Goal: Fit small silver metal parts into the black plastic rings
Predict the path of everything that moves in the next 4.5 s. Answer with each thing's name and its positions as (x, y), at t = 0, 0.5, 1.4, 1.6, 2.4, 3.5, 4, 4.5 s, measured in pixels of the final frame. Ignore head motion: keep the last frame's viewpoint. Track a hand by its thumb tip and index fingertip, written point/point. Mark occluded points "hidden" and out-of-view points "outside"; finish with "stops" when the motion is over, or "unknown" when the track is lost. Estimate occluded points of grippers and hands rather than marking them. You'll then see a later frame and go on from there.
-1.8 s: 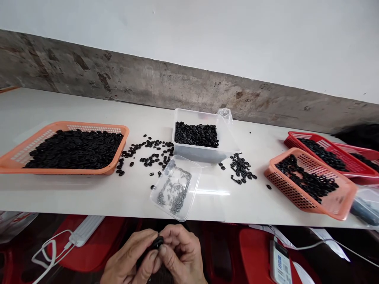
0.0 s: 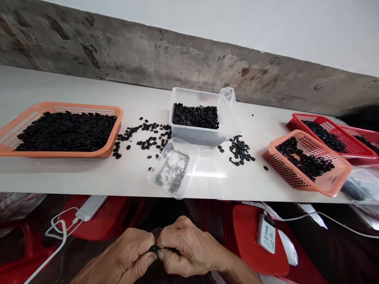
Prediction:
black plastic ring assembly: (154, 249) (152, 220) (160, 225) (160, 226) (167, 235) (174, 228) (233, 165) hidden
left hand: (155, 252)/(152, 264) (152, 217)/(155, 236) (158, 220)/(157, 243) (155, 221)/(152, 243) (166, 224)/(155, 254) (172, 224)/(168, 245) unknown
right hand: (169, 253)/(177, 254) (162, 229)/(157, 217) (154, 236)/(151, 218) (153, 238)/(152, 218) (156, 241)/(165, 238) (165, 243)/(164, 225) (229, 162)/(229, 164) (200, 159)/(195, 159)

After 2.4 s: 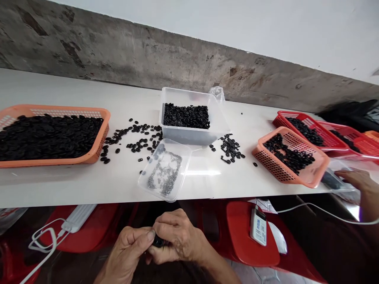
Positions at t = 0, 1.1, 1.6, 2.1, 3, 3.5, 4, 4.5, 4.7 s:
black plastic ring assembly: (158, 240) (165, 232) (224, 162) hidden hidden hidden hidden hidden hidden
black plastic ring: hidden hidden hidden hidden hidden (185, 182) (206, 205) (205, 194) (204, 189)
left hand: (157, 229)/(146, 262) (163, 228)/(160, 250) unknown
right hand: (147, 247)/(157, 243) (156, 249)/(155, 230) (220, 159)/(220, 161) (191, 158)/(187, 159) (136, 155)/(134, 156) (189, 183)/(185, 183) (209, 206)/(206, 203) (221, 172)/(221, 177) (215, 176)/(216, 180)

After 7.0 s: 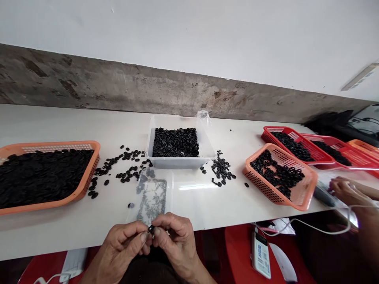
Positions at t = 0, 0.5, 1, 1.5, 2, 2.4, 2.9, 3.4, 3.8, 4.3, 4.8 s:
black plastic ring: (151, 230) (152, 231) (151, 228) (154, 221) (161, 213) (157, 209) (150, 221) (144, 228) (144, 230) stops
black oval plastic piece: hidden hidden hidden hidden (124, 174) (120, 189) (126, 221) (129, 230) (133, 231) (134, 233) (132, 236)
left hand: (146, 231)/(149, 248) (147, 229)/(147, 249) (151, 226)/(147, 246) (143, 213)/(140, 232) (130, 176)/(129, 172) (122, 187)/(124, 181) (126, 223)/(129, 209) (130, 231)/(132, 218) (130, 234)/(131, 220) (131, 238)/(131, 223) (133, 238)/(131, 225)
right hand: (155, 229)/(150, 225) (152, 232)/(149, 226) (153, 229)/(150, 226) (153, 222)/(153, 220) (160, 212)/(160, 211) (156, 210)/(155, 208) (150, 221)/(149, 217) (145, 230)/(144, 224) (144, 230)/(143, 227) stops

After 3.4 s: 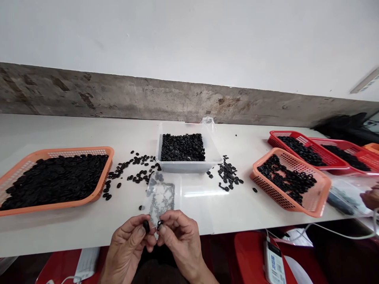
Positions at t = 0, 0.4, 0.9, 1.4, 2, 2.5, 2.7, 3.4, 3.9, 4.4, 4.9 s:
black plastic ring: (160, 224) (159, 226) (159, 227) (159, 228) (156, 231) (154, 233) (154, 234) (155, 237) (153, 240) (150, 247) (155, 253)
black oval plastic piece: (146, 226) (149, 228) (149, 230) (149, 232) (150, 234) (150, 236) (150, 237) (150, 241) (150, 243) (149, 248) (154, 254)
left hand: (147, 226)/(148, 216) (147, 230)/(147, 218) (147, 235)/(146, 221) (149, 234)/(148, 221) (151, 236)/(150, 224) (151, 241)/(153, 226) (150, 242)/(153, 227) (148, 247)/(154, 230) (148, 247)/(154, 232) (150, 248)/(154, 235) (156, 251)/(160, 261)
right hand: (161, 226)/(159, 221) (160, 227)/(158, 224) (159, 227)/(158, 224) (159, 228)/(158, 225) (156, 233)/(155, 229) (155, 236)/(155, 232) (156, 235)/(154, 233) (155, 239)/(154, 236) (155, 242)/(153, 240) (155, 254)/(158, 245) (158, 264)/(156, 241)

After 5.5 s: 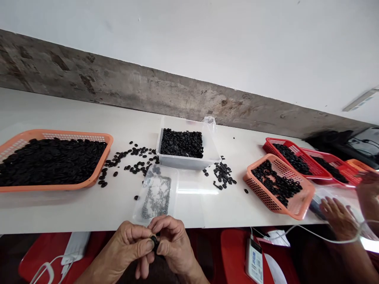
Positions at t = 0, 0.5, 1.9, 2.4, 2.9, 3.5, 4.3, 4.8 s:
black plastic ring: (155, 242) (153, 241) (149, 230) (150, 231) (153, 236) (151, 236) (149, 238) (150, 233)
black oval plastic piece: (154, 243) (153, 242) (149, 231) (149, 232) (152, 237) (150, 237) (148, 238) (150, 234)
left hand: (156, 238)/(153, 263) (157, 236)/(152, 262) (152, 225)/(156, 239) (151, 224)/(146, 246) (149, 230)/(150, 251) (148, 233)/(149, 251) (149, 234)/(150, 249) (148, 229)/(145, 249)
right hand: (158, 253)/(156, 233) (157, 251)/(155, 232) (159, 236)/(153, 221) (146, 251)/(149, 222) (153, 249)/(148, 228) (151, 252)/(151, 229) (151, 246)/(143, 225) (148, 241)/(148, 224)

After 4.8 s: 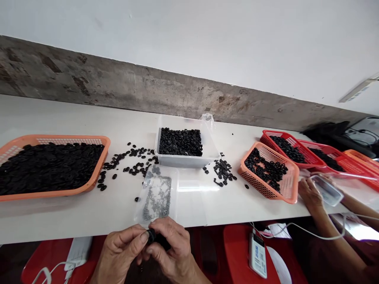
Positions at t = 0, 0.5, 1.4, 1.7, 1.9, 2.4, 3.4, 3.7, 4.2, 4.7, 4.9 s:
black oval plastic piece: (150, 237) (149, 240) (148, 241) (149, 240) (150, 241) (153, 241) (154, 238) (153, 240) (152, 241) (152, 244) (154, 243)
left hand: (148, 232)/(146, 253) (147, 238)/(148, 254) (143, 244)/(148, 234) (146, 230)/(144, 251) (149, 233)/(146, 254) (149, 235)/(143, 261) (152, 227)/(143, 256) (151, 230)/(144, 258) (148, 231)/(142, 258) (151, 235)/(149, 256) (151, 234)/(150, 257)
right hand: (149, 244)/(148, 227) (153, 238)/(154, 245) (156, 242)/(149, 237) (151, 248)/(148, 235) (157, 245)/(151, 239) (146, 254)/(154, 246) (149, 247)/(157, 245) (145, 251)/(158, 246) (144, 250)/(157, 249) (148, 252)/(158, 257) (151, 246)/(159, 260)

